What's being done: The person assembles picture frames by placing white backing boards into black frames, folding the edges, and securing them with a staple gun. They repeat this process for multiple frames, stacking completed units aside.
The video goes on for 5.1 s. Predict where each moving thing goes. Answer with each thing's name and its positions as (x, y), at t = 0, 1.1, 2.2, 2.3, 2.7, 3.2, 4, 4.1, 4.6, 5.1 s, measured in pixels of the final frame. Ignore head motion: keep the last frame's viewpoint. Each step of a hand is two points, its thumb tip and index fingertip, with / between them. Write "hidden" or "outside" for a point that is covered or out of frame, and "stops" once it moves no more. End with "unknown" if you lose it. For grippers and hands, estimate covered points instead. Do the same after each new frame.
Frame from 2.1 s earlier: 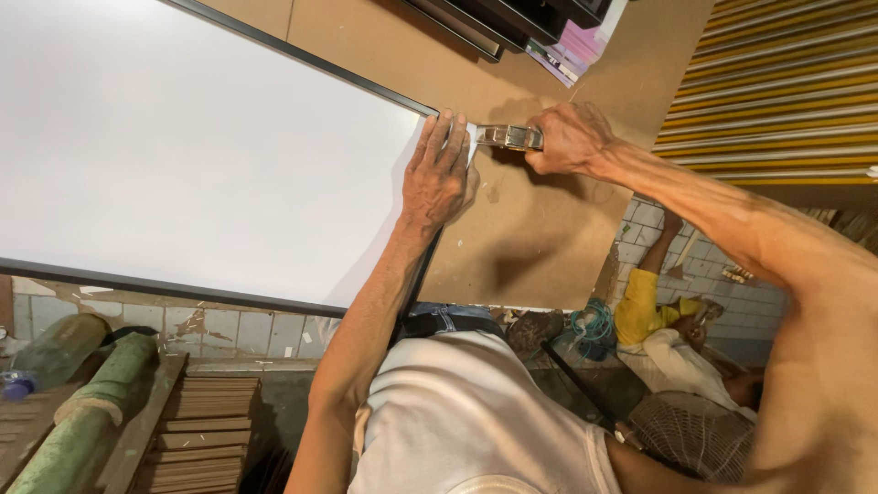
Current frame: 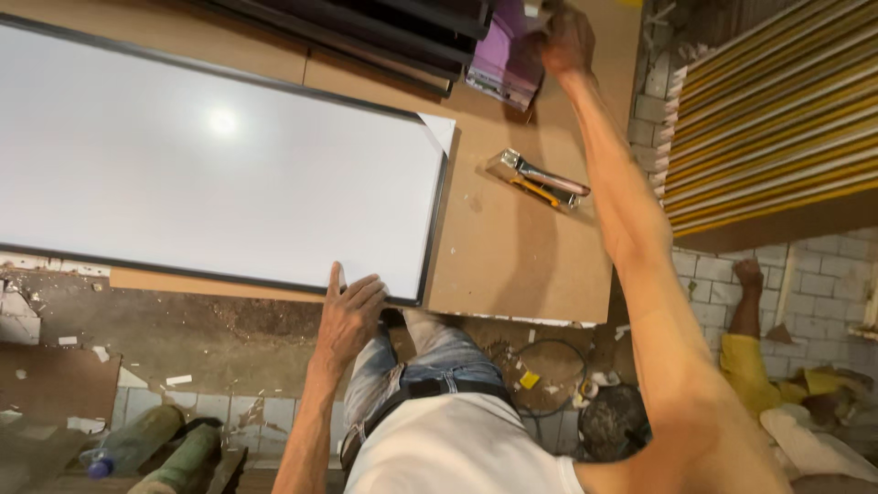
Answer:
black picture frame with white backing: (192, 165) (275, 242) stops
pink and white paper corner protector: hidden (455, 317) (428, 297) (428, 298) (429, 297) (434, 298) (421, 294) stops
left hand: (378, 301)/(383, 288) (429, 356)/(431, 337) (394, 323)/(396, 307) (394, 322)/(396, 306) (392, 326)/(395, 308) (401, 328)/(406, 301) (411, 307)/(408, 298) (413, 305)/(407, 296) (415, 300)/(407, 289) (422, 298)/(410, 289)

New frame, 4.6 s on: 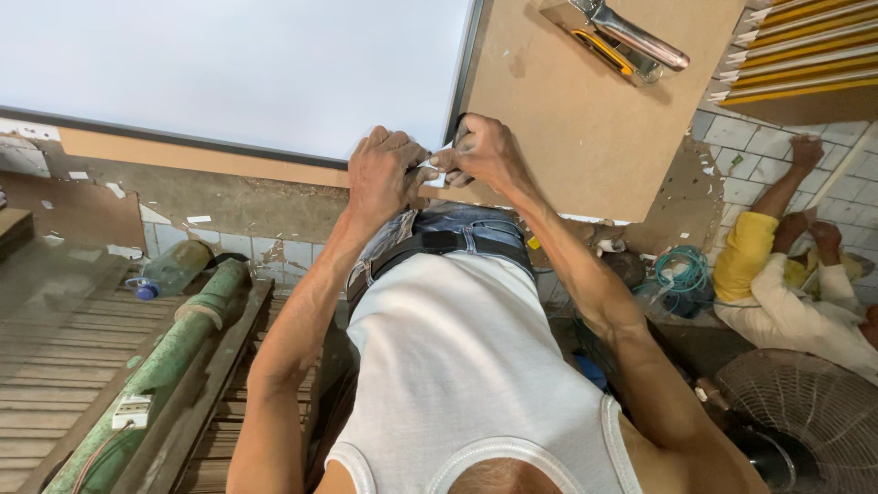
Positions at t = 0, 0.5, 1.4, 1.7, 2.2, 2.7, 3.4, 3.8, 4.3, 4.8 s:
chrome and yellow staple gun: (621, 41) (621, 41) (621, 41) (621, 41) (621, 41) (621, 41) (621, 41) (621, 41) (621, 41) (613, 26)
pink and white paper corner protector: (435, 167) (439, 170) (447, 167) (444, 168) (439, 168) (426, 158) (429, 140) (429, 135) (436, 149) (449, 162)
left hand: (430, 172)/(422, 159) (439, 172)/(425, 159) (445, 170)/(430, 166) (431, 176)/(433, 161) (423, 183)/(432, 156) (416, 169)/(403, 164) (423, 147)/(406, 138) (425, 141)/(420, 130) (430, 147)/(419, 144) (442, 158)/(434, 155)
right hand: (435, 157)/(453, 146) (437, 190)/(458, 160) (442, 188)/(456, 159) (435, 177)/(454, 166) (430, 176)/(450, 156) (429, 153)/(434, 157) (423, 159)/(436, 136) (425, 155)/(434, 138) (446, 172)/(471, 123) (611, 83)/(631, 63)

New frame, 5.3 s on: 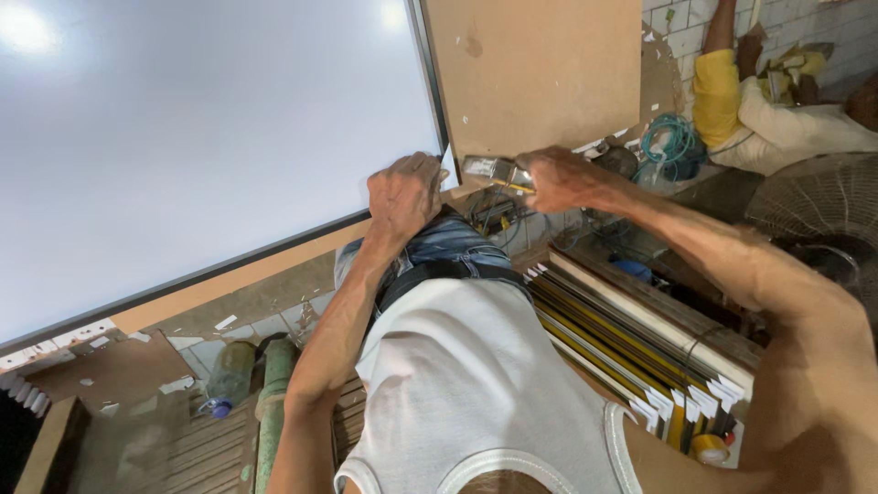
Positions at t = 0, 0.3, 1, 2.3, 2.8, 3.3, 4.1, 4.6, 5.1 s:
black picture frame with white backing: (185, 137) (185, 137) (185, 137) outside outside outside (63, 166) (34, 177) (62, 181)
chrome and yellow staple gun: (505, 173) (496, 196) (552, 126) (537, 89) stops
folded paper corner protector: hidden hidden hidden outside (516, 205) hidden hidden hidden hidden
pink and white paper corner protector: (447, 170) (451, 170) (451, 167) (439, 207) hidden hidden hidden hidden hidden
left hand: (442, 174)/(434, 174) (444, 175)/(438, 174) (450, 173)/(436, 168) (232, 252)/(238, 260) (165, 318)/(183, 321) unknown
right hand: (535, 195)/(528, 174) (519, 217)/(514, 188) (540, 156)/(556, 153) (48, 60)/outside (17, 273)/(66, 220) (485, 296)/(490, 302) (279, 261)/(276, 259) (470, 63)/(473, 25) outside

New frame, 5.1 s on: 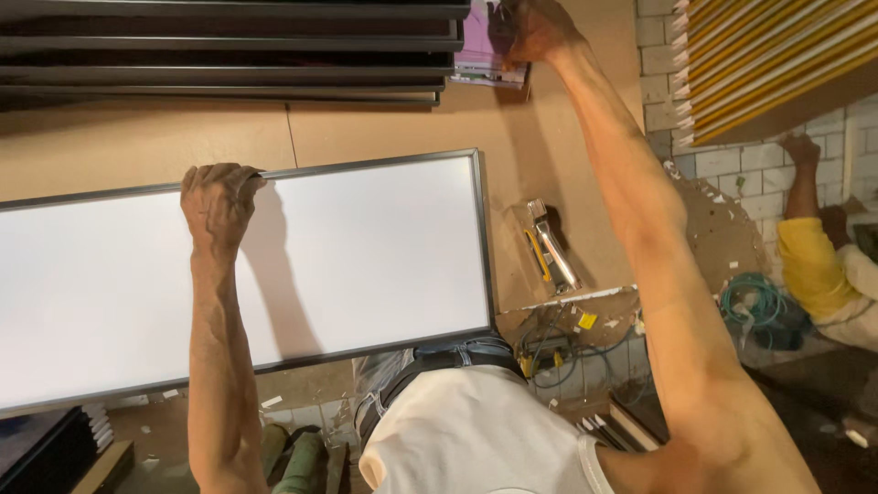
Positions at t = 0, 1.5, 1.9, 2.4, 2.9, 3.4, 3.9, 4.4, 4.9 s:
black picture frame with white backing: (192, 281) (257, 241) stops
chrome and yellow staple gun: (549, 248) (552, 253) (591, 231) (593, 217) stops
pink and white paper corner protector: hidden (479, 156) (512, 138) (499, 142) (487, 151) (485, 148) (478, 151) stops
left hand: (258, 176)/(252, 178) (444, 144)/(453, 146) (482, 122)/(489, 125) (468, 132)/(469, 126) (455, 146)/(451, 145) (455, 155)/(444, 158) (455, 174)/(467, 156) (491, 212)/(470, 160) (500, 187)/(482, 168)
right hand: (490, 66)/(492, 0) (539, 263)/(550, 217) (594, 221)/(613, 197) (514, 156)/(518, 162) (494, 184)/(495, 192) (481, 187)/(489, 195) (470, 197)/(477, 191) (496, 187)/(487, 178) (506, 161)/(492, 153)

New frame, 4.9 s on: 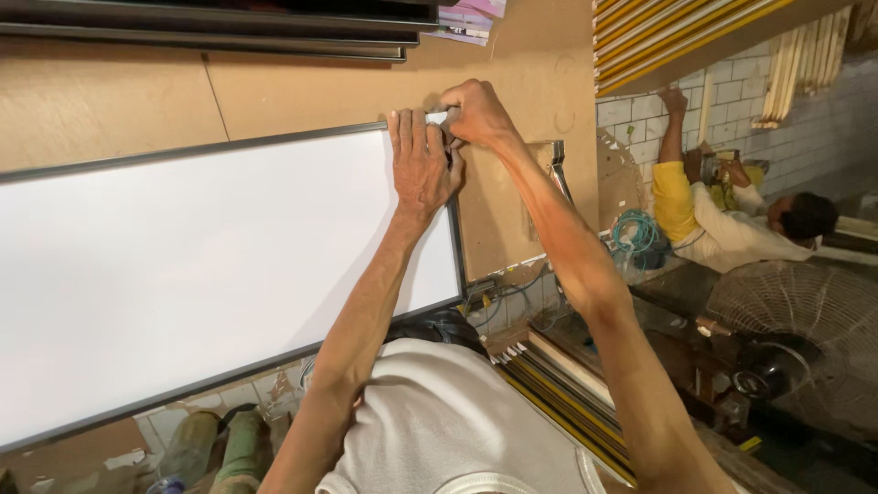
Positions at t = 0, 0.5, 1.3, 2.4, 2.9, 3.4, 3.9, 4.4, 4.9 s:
black picture frame with white backing: (192, 268) (192, 268) (192, 268) (192, 268) (222, 280) (192, 320) (395, 359) stops
chrome and yellow staple gun: (557, 167) (557, 167) (481, 106) (504, 97) (538, 100) stops
pink and white paper corner protector: hidden hidden hidden hidden hidden outside (492, 232) (496, 280) (462, 263)
left hand: (452, 151)/(434, 130) (445, 137)/(430, 122) (443, 137)/(433, 127) (441, 132)/(430, 123) (432, 327)/(410, 304) (403, 294)/(402, 281) (429, 275)/(411, 264) (484, 303)/(476, 300) (455, 304)/(454, 289)
right hand: (454, 121)/(439, 111) (547, 186)/(569, 153) (521, 114)/(486, 95) (527, 117)/(508, 78) unknown

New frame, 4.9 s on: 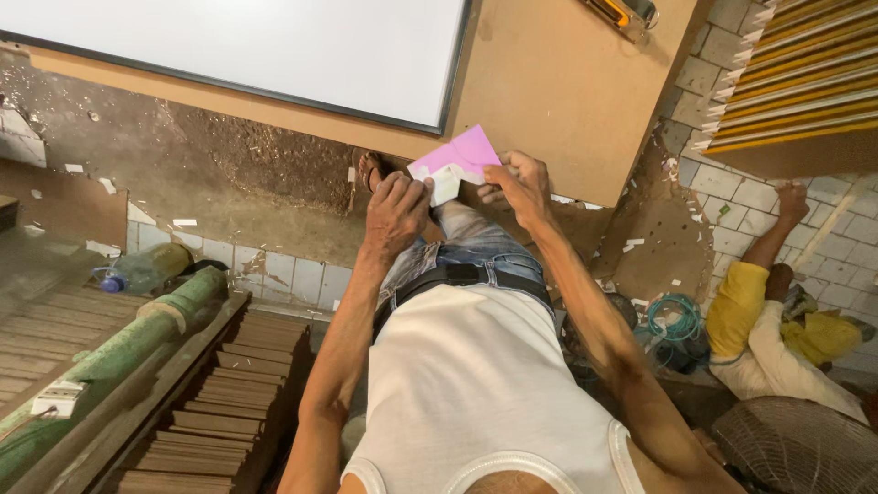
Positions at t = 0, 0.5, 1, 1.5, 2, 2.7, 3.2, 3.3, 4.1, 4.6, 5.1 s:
pink and white paper corner protector: (454, 163) (437, 136) (436, 138) (437, 140) (442, 143) (431, 136) (435, 144) (437, 148) (437, 148) (434, 165) (431, 168)
left hand: (424, 198)/(429, 177) (400, 162)/(399, 141) (397, 165)/(399, 145) (399, 169)/(399, 145) (404, 165)/(410, 135) (405, 155)/(415, 141) (424, 156)/(424, 134) (424, 163)/(422, 148) (427, 149)/(422, 140) (408, 174)/(451, 134) (435, 178)/(459, 145)
right hand: (489, 166)/(487, 166) (461, 132)/(464, 132) (461, 133)/(462, 133) (462, 135)/(463, 136) (474, 147)/(452, 122) (432, 121)/(446, 130) (442, 138)/(450, 140) (442, 141)/(449, 136) (439, 168)/(446, 157) (432, 170)/(444, 166) (433, 177)/(448, 173)

